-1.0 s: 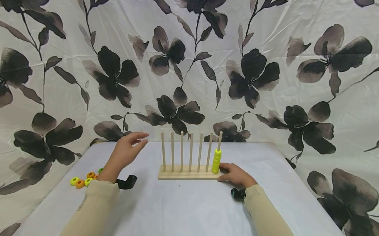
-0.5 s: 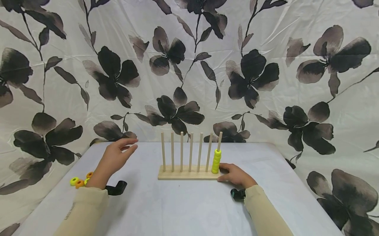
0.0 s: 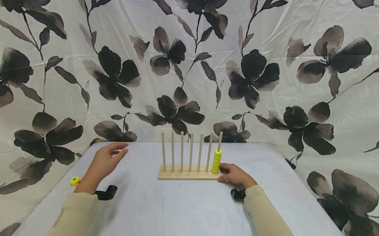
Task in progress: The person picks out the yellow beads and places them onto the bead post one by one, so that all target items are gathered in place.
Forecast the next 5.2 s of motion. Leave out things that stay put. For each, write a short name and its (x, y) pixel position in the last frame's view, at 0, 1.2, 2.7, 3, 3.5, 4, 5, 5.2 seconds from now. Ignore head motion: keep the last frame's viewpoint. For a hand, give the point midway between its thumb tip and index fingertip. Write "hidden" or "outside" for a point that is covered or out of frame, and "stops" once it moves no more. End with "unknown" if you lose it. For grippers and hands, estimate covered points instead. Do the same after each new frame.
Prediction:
left hand: (124, 146) (108, 158) (87, 178) (85, 180) (85, 182) stops

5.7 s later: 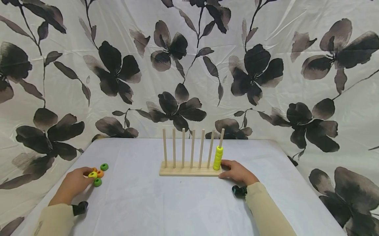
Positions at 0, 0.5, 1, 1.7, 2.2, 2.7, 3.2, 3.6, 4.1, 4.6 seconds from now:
yellow bead: (93, 175) (106, 168) (116, 164) (134, 160) (152, 157) (164, 154) (175, 149) (182, 142) (193, 135) (207, 129)
left hand: (90, 174) (102, 167) (113, 163) (132, 160) (148, 156) (160, 153) (171, 148) (178, 142) (188, 135) (202, 129)

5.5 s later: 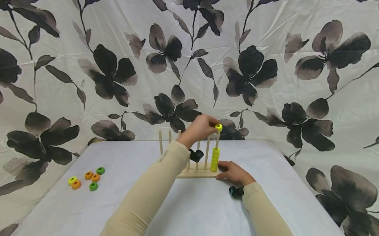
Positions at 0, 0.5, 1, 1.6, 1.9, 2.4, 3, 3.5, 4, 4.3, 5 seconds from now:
yellow bead: (219, 128) (219, 128) (217, 146) stops
left hand: (213, 127) (214, 128) (213, 128) (207, 125) (201, 124) (181, 125) (155, 126) (135, 131) (115, 141) (105, 145) (86, 159)

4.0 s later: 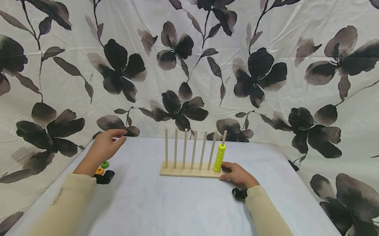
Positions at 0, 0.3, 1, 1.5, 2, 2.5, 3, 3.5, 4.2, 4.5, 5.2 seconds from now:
yellow bead: (79, 173) (79, 173) (79, 173) (79, 173) (79, 173) (79, 173) (80, 173) (81, 170) (98, 154) (105, 149) (123, 141)
left hand: (122, 135) (112, 139) (92, 152) (83, 160) (78, 165) (77, 171) (77, 174) (77, 171) (93, 154) (100, 150) (118, 140)

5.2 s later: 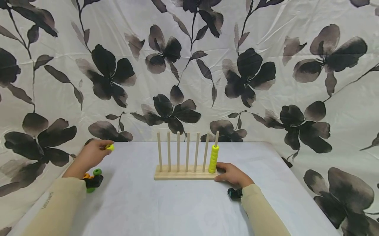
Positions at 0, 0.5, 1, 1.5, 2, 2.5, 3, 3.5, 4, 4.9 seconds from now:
yellow bead: (110, 147) (122, 141) (131, 134) (142, 129) (151, 124) (162, 122) (172, 121) (183, 122) (194, 124) (212, 129)
left hand: (109, 146) (120, 140) (128, 133) (138, 128) (147, 124) (158, 122) (167, 120) (178, 121) (189, 124) (206, 129)

